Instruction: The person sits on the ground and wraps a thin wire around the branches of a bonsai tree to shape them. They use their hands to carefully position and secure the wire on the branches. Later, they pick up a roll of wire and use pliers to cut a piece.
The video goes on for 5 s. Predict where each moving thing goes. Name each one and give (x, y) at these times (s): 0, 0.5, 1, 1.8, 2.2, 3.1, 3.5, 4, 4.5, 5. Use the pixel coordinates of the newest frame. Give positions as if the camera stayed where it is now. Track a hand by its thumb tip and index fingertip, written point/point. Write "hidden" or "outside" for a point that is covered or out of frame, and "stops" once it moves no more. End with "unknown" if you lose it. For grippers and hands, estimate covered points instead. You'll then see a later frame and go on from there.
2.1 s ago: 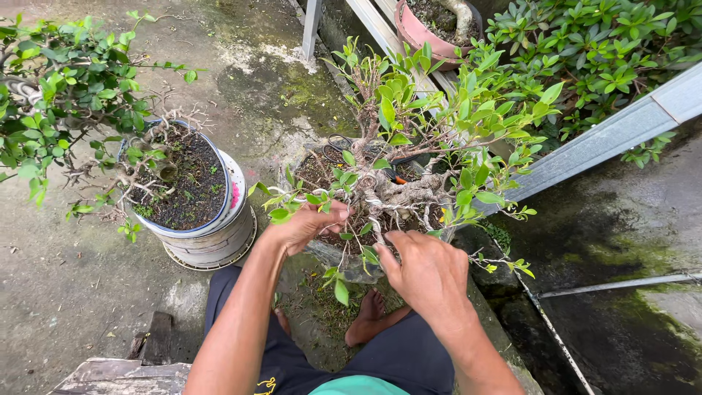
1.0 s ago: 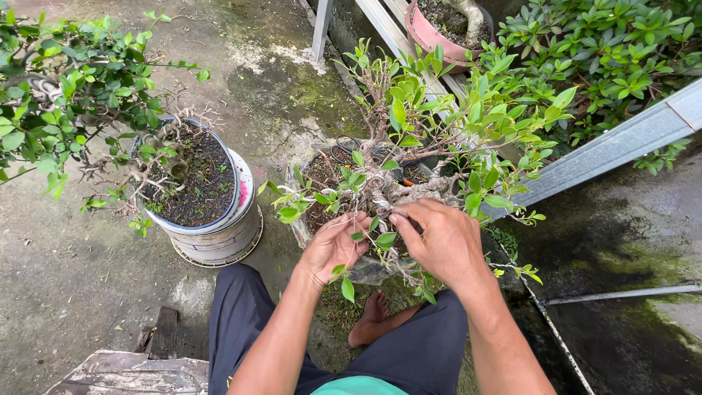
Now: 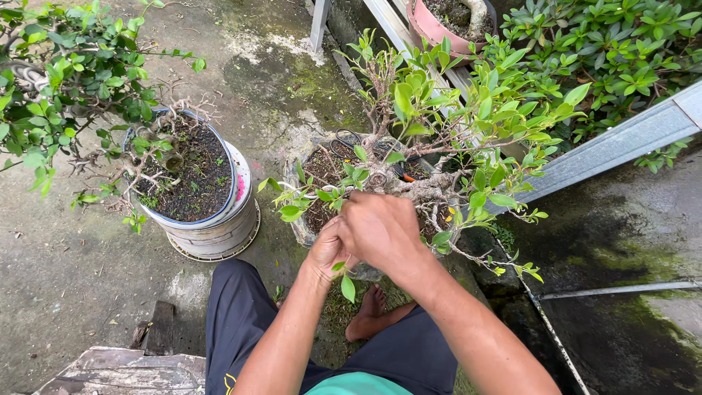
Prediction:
right hand: (337, 219)/(351, 223) (380, 209)/(374, 212) (385, 212)/(377, 210) (379, 230)/(362, 229) (362, 237)/(360, 222) (358, 241)/(357, 238) (354, 241)/(365, 234) (359, 229)/(359, 228) (375, 222)/(373, 223) (381, 222)/(373, 221)

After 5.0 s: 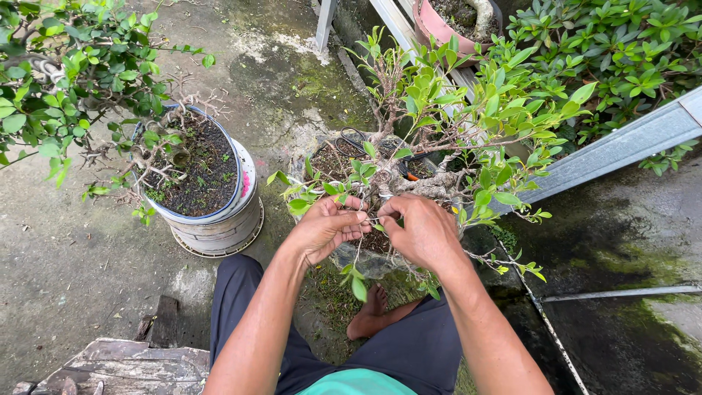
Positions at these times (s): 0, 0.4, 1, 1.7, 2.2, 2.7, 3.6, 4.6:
right hand: (388, 219)/(380, 218) (385, 229)/(385, 213) (373, 251)/(379, 233) (374, 244)/(370, 197) (389, 227)/(383, 220) (387, 228)/(382, 205) (376, 232)/(375, 226) (379, 226)/(382, 227)

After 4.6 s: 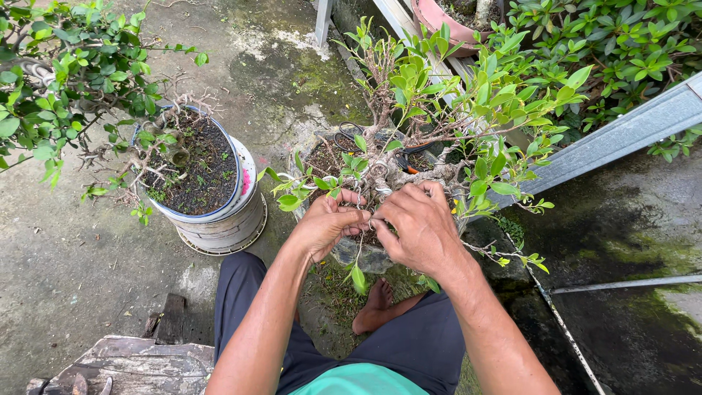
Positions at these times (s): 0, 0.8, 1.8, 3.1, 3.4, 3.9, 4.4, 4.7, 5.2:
thin silver training wire: (370, 218) (373, 217) (361, 204) (355, 209) (355, 207) (356, 207) (356, 207) (358, 202) (360, 201)
left hand: (370, 216)/(364, 204) (371, 216)/(365, 202) (356, 206)/(369, 209) (353, 211)/(355, 217) (354, 209)/(352, 213) (352, 209)/(351, 213) (354, 208)/(352, 212) (352, 203)/(352, 208) (356, 208)/(356, 207)
right hand: (374, 221)/(378, 222) (383, 214)/(383, 212) (372, 196)/(361, 198) (358, 203)/(358, 200) (358, 204)/(356, 199) (362, 202)/(356, 197) (367, 201)/(359, 195) (378, 189)/(370, 183) (372, 191)/(370, 194)

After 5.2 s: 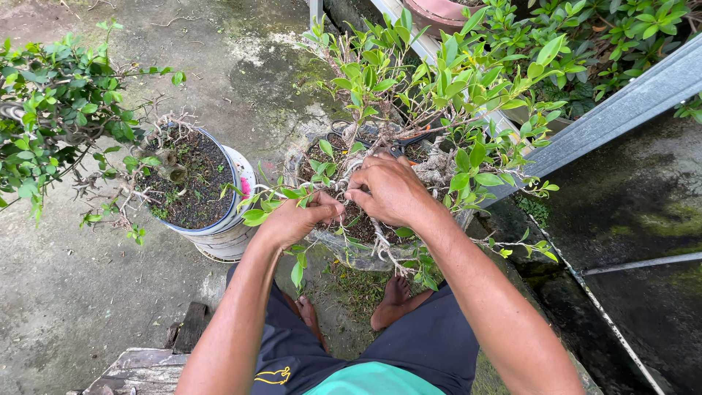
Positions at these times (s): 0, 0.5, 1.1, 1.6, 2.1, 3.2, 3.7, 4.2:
thin silver training wire: (343, 203) (343, 204) (344, 202) (343, 220) stops
left hand: (341, 211)/(342, 209) (341, 212)/(344, 213) (341, 208)/(343, 213) (332, 237)/(342, 227) (330, 226)/(346, 217) (348, 220)/(345, 213) (347, 223)/(351, 223) (348, 221)/(351, 224)
right hand: (351, 192)/(351, 195) (351, 191)/(351, 201) (353, 190)/(349, 191) (347, 214)/(342, 215) (344, 204)/(337, 206) (344, 201)/(341, 209) (348, 208)/(341, 210) (343, 208)/(336, 207)

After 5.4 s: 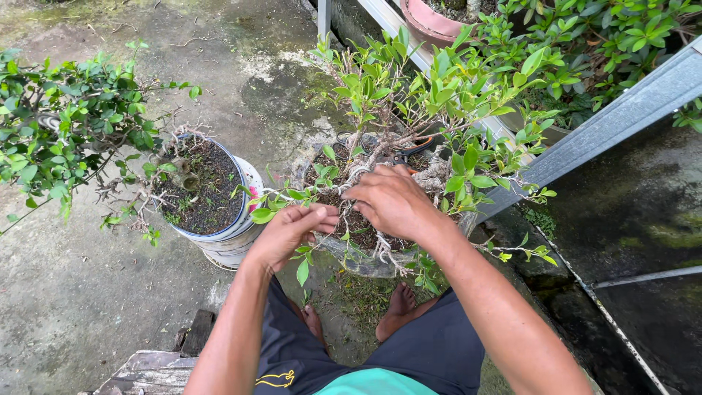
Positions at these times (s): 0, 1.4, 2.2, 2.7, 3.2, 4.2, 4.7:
left hand: (326, 210)/(336, 211) (334, 242)/(329, 217) (335, 226)/(335, 215) (334, 226)/(335, 214) (339, 229)/(337, 216) (333, 280)/(336, 280) (332, 279)/(336, 276)
right hand: (356, 204)/(346, 197) (408, 333)/(404, 332) (412, 249)/(409, 250) (410, 246)/(414, 249) (400, 250)/(404, 254) (369, 321)/(369, 314) (364, 317)/(359, 334)

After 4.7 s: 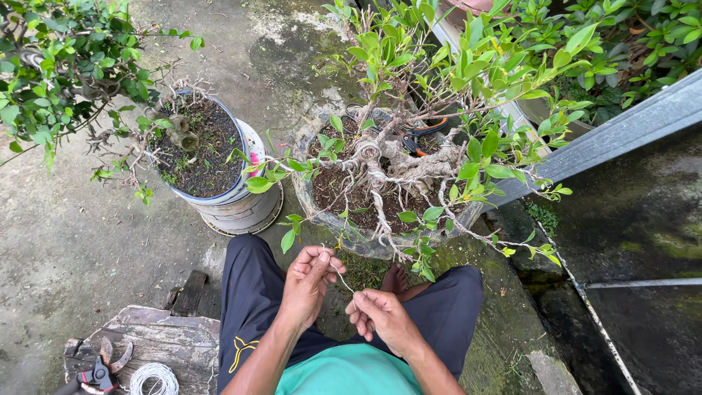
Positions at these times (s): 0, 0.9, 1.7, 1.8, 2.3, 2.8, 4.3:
short piece of silver wire: (343, 280) (351, 295) (347, 294) (350, 296) (349, 301) hidden hidden
left hand: (326, 255)/(330, 253) (331, 268)/(332, 271) (328, 268)/(328, 268) (329, 268)/(329, 270) (332, 284)/(326, 287) (318, 282)/(327, 282) (348, 179)/(354, 173)
right hand: (355, 296)/(348, 313) (370, 320)/(388, 336) (362, 321)/(382, 339) (366, 321)/(385, 337) (364, 319)/(360, 299) (387, 300)/(379, 294) (368, 186)/(376, 193)

